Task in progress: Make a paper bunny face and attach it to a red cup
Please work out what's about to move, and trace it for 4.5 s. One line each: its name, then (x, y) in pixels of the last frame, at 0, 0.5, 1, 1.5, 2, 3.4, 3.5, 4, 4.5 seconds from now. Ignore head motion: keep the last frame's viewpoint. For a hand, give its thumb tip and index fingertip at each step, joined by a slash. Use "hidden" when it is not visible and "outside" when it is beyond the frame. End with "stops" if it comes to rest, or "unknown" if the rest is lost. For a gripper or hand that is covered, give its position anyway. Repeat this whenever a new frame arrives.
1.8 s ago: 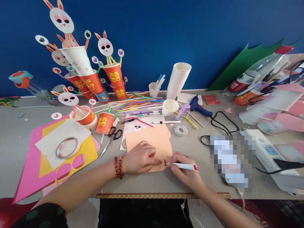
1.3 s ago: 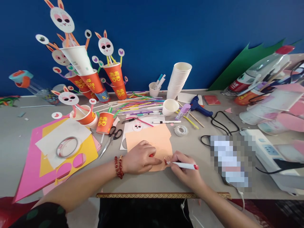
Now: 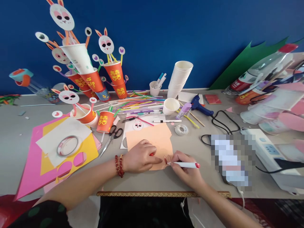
white marker with red end: (186, 165) (191, 161) (189, 161) (188, 161) (188, 161) (191, 161) (191, 161) (188, 161) (187, 161)

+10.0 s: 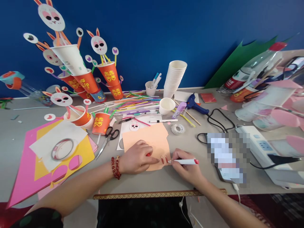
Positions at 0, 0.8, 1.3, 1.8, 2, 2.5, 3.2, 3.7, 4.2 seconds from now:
white marker with red end: (184, 161) (186, 161) (186, 161) (184, 160) (184, 160) (189, 157) (171, 152) (165, 148) (158, 152)
red marker cap: (148, 154) (149, 154) (149, 154) (148, 154) (148, 154) (146, 151) (143, 145) (145, 149) hidden
left hand: (150, 162)/(159, 162) (150, 162)/(159, 162) (150, 162)/(159, 162) (150, 162)/(158, 162) (150, 162)/(158, 162) (151, 158)/(160, 154) (147, 150)/(151, 142) (149, 153)/(153, 146) (148, 151)/(147, 150)
right hand: (173, 160)/(177, 164) (173, 160)/(177, 165) (173, 159)/(177, 164) (173, 158)/(176, 163) (173, 159)/(176, 163) (177, 153)/(177, 156) (160, 150)/(159, 153) (154, 152)/(154, 151) (155, 150)/(156, 153)

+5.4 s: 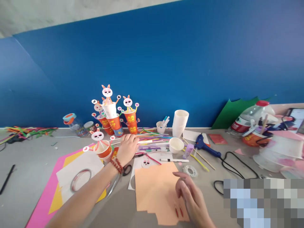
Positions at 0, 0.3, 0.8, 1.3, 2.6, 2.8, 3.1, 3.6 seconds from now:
peach paper sheet: (160, 192) (160, 192) (160, 190) (159, 185) (152, 180) (150, 174) (92, 144) (94, 149)
left hand: (139, 143)/(140, 141) (153, 182)/(154, 167) (147, 210)/(154, 189) (141, 197)/(144, 195) (148, 202)/(152, 204) (143, 188)/(143, 204) (107, 161)/(114, 169) (105, 166)/(112, 181)
right hand: (181, 179)/(174, 174) (184, 174)/(179, 177) (178, 175)/(177, 180) (182, 173)/(180, 176) (179, 175)/(183, 153) (190, 170)/(192, 150) (131, 170)/(128, 171) (122, 170)/(119, 172)

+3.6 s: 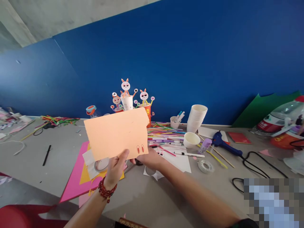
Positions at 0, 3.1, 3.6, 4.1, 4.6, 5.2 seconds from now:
peach paper sheet: (118, 134) hidden (137, 154) (138, 153) stops
black-handled scissors: (136, 162) (176, 169) stops
right hand: (139, 157)/(136, 159) (175, 178)/(171, 184) (175, 178)/(171, 185) (175, 178)/(173, 185) stops

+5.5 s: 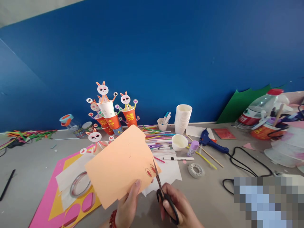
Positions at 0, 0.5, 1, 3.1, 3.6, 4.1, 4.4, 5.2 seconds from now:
peach paper sheet: (122, 166) (122, 164) (122, 163) (122, 158) (122, 159) (123, 158) (124, 157) (128, 154)
left hand: (137, 180)/(140, 178) (135, 180)/(136, 174) (135, 177)/(137, 173) (135, 177)/(135, 172) (136, 178)/(138, 175) unknown
right hand: (163, 199)/(165, 205) (163, 200)/(166, 205) (163, 200)/(167, 206) (165, 201)/(168, 206) (166, 202)/(168, 205) (166, 203)/(169, 204) (167, 202)/(170, 204) (166, 204)/(172, 203)

